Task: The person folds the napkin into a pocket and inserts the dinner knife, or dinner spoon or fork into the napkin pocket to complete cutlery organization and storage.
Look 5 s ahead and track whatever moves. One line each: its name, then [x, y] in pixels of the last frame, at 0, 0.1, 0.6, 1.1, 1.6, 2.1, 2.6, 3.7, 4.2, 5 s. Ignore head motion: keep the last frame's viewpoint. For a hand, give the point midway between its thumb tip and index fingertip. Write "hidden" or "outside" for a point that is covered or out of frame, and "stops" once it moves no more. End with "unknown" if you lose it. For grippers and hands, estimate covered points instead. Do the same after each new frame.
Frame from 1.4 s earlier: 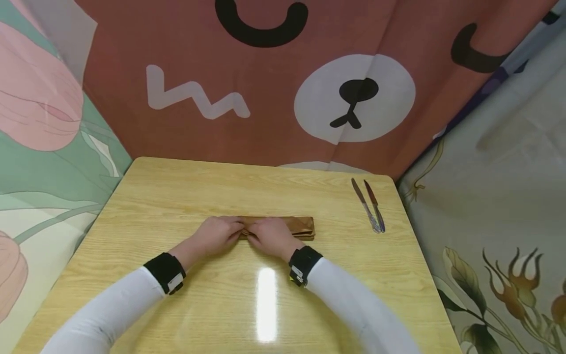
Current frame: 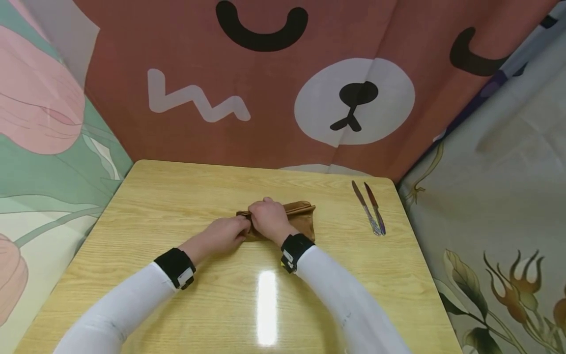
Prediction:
brown cloth napkin: [267, 223] [267, 223] [266, 223] [266, 224] [263, 223] [263, 224] [263, 224] [262, 229] [261, 228] [260, 233]
right hand: [255, 216] [254, 219] [248, 226] [247, 231] [247, 233] [254, 227] [283, 216] [261, 231] [252, 230] [274, 231]

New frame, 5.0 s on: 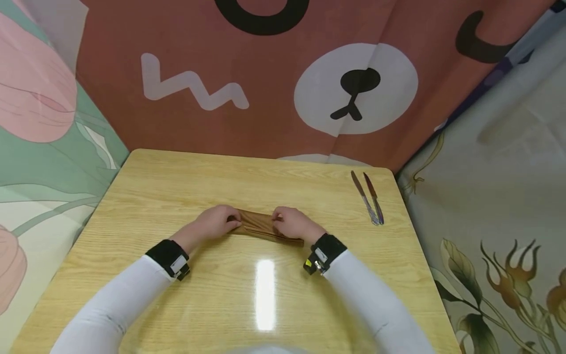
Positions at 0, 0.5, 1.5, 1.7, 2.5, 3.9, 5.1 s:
brown cloth napkin: [259, 224] [262, 225] [266, 235] [266, 237] [267, 241] [268, 219] [267, 222]
left hand: [242, 224] [243, 222] [242, 224] [243, 227] [235, 235] [236, 225] [244, 222]
right hand: [273, 222] [286, 226] [298, 243] [299, 243] [306, 239] [305, 228] [305, 232]

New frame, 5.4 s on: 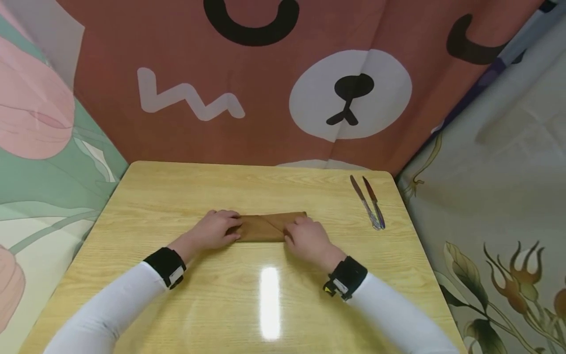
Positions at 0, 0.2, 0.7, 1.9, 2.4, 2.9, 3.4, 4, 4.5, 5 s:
left hand: [244, 230] [245, 232] [247, 241] [262, 251] [277, 256] [280, 266] unknown
right hand: [289, 234] [279, 237] [281, 226] [274, 217] [275, 218] [274, 218] [274, 218] [283, 223] [322, 200] [364, 192]

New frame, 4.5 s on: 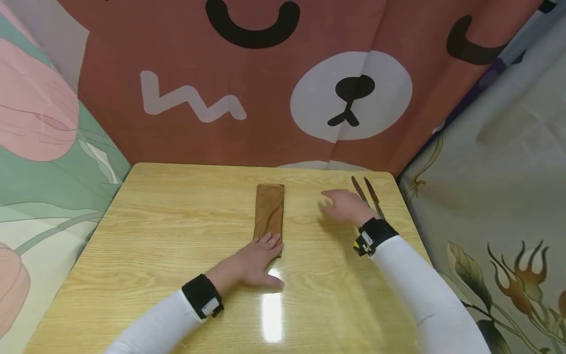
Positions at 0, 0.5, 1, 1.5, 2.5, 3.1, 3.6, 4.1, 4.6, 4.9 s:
right hand: [324, 200] [365, 193] [375, 207] [374, 210] [370, 213] [369, 214] [368, 216] [370, 219] [370, 215] [370, 208]

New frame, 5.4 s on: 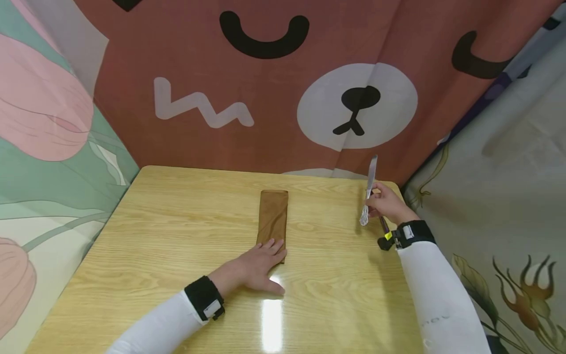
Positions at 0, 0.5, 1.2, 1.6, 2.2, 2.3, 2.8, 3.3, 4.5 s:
silver dinner knife with ornate handle: [369, 192] [351, 176] [307, 176] [289, 182] [282, 188] [283, 188] [284, 190] [283, 195] [285, 203]
right hand: [368, 196] [348, 180] [305, 179] [288, 187] [279, 195] [280, 195] [282, 195] [282, 201] [286, 196]

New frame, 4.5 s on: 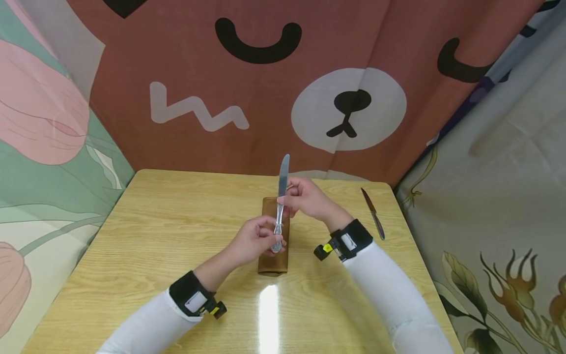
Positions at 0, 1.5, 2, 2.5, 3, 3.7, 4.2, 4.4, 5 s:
silver dinner knife with ornate handle: [280, 204] [283, 198] [279, 182] [277, 183] [275, 191] [274, 203] [275, 215] [275, 219] [272, 225]
left hand: [285, 233] [291, 265] [291, 282] [290, 284] unknown
right hand: [281, 197] [288, 169] [284, 155] [281, 161] [279, 170] [277, 184] [276, 196] [276, 200] [276, 208]

